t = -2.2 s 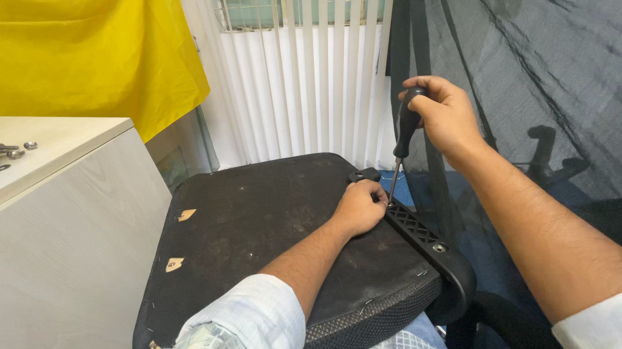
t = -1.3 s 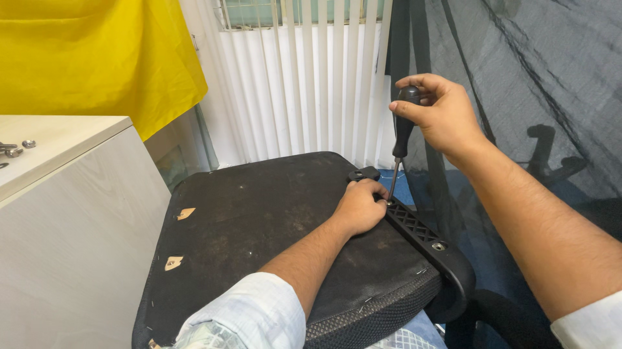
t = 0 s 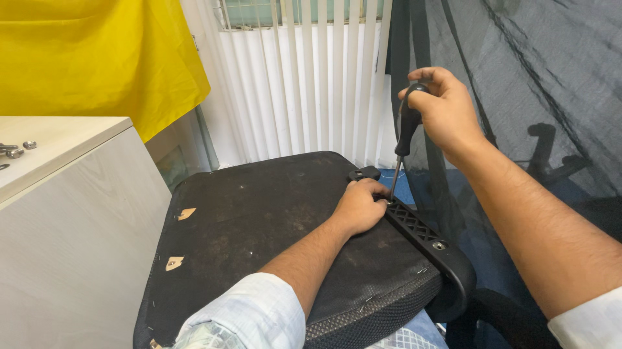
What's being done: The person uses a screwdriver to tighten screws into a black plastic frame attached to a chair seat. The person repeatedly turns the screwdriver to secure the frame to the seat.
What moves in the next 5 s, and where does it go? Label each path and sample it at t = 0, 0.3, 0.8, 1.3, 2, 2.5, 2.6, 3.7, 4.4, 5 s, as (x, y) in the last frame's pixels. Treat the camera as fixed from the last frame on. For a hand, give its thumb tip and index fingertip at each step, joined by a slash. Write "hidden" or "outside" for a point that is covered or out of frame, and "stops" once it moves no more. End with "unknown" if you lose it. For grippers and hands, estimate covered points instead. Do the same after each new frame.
black-handled screwdriver: (404, 142) (403, 142) (401, 142) (402, 142) (403, 141) (404, 143) (403, 143) (404, 143) (448, 153) (456, 163)
right hand: (411, 95)/(410, 77) (392, 104)/(399, 90) (397, 105)/(399, 89) (410, 96)/(401, 87) (394, 104)/(401, 89) (408, 102)/(398, 89) (399, 104)/(399, 91) (401, 113)/(406, 91) (478, 118)/(487, 98) (490, 137)/(501, 117)

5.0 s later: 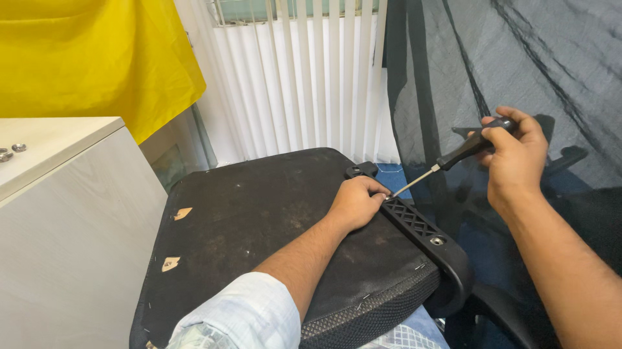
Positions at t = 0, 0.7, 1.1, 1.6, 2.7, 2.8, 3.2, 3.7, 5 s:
black-handled screwdriver: (454, 157) (455, 152) (438, 140) (419, 138) (397, 139) stops
left hand: (382, 196)/(387, 193) (381, 196)/(388, 192) (373, 196)/(381, 193) (367, 202)/(384, 195) stops
right hand: (488, 130)/(498, 109) (487, 126)/(504, 101) (464, 109)/(478, 81) (426, 106)/(444, 84) (386, 109)/(396, 86) (394, 109)/(394, 86) (388, 116)/(392, 93) (385, 106)/(393, 88) (391, 111)/(393, 91)

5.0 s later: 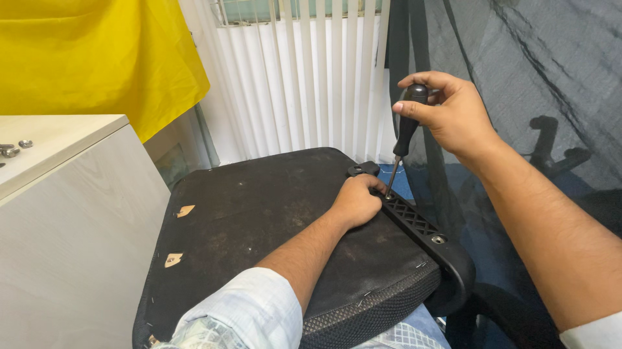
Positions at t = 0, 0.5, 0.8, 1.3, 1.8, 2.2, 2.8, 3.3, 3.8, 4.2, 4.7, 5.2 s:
black-handled screwdriver: (403, 142) (405, 140) (401, 139) (400, 138) (401, 140) (428, 141) (446, 153) (463, 181) (445, 148) (426, 139) (418, 138) (401, 136)
right hand: (396, 110)/(398, 90) (399, 111)/(403, 92) (409, 107)/(410, 74) (403, 106)/(402, 78) (401, 112)/(398, 87) (439, 107)/(443, 87) (469, 123)/(474, 104) (507, 165)/(519, 149) (464, 117)/(480, 103) (429, 107)/(446, 93) (410, 104)/(435, 91) (390, 108)/(407, 93)

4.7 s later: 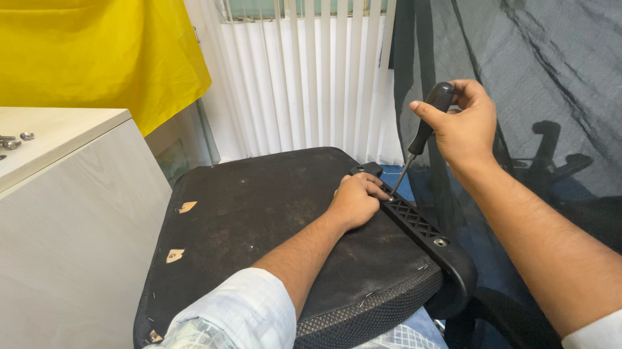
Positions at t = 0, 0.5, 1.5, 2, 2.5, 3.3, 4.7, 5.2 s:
black-handled screwdriver: (421, 139) (404, 136) (396, 139) (396, 139) (401, 141) (406, 138) (404, 139) (399, 141)
right hand: (413, 104)/(439, 91) (394, 108)/(410, 93) (388, 114)/(389, 91) (387, 113)/(390, 89) (390, 110)/(394, 94) (417, 98)/(408, 77) (402, 109)/(403, 87) (392, 109)/(397, 90)

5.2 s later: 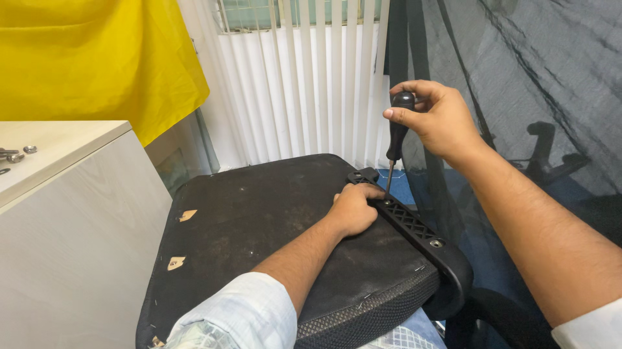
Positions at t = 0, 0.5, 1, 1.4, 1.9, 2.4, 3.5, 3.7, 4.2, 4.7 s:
right hand: (388, 115)/(393, 97) (378, 112)/(389, 94) (369, 113)/(377, 100) (387, 100)/(378, 94) (403, 101)/(387, 91) (395, 110)/(384, 94) (399, 103)/(388, 93) (383, 114)/(385, 100) stops

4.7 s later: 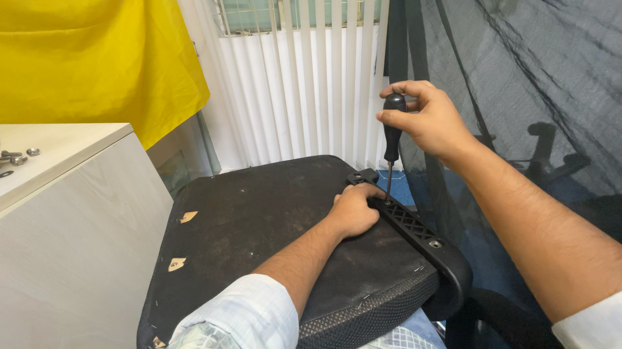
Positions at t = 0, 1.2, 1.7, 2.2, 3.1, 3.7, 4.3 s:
black-handled screwdriver: (392, 147) (390, 150) (392, 152) (410, 147) (459, 185) (461, 180) (440, 149)
left hand: (371, 213)/(381, 197) (369, 212)/(383, 198) (372, 212)/(385, 201) (371, 211)/(385, 198) (383, 203)/(389, 201) (388, 203)/(390, 199) (372, 200)/(381, 198)
right hand: (382, 118)/(383, 100) (374, 126)/(378, 107) (380, 129)/(378, 108) (420, 113)/(418, 90) (506, 169)/(515, 156) (498, 161)/(513, 148) (450, 123)/(477, 100)

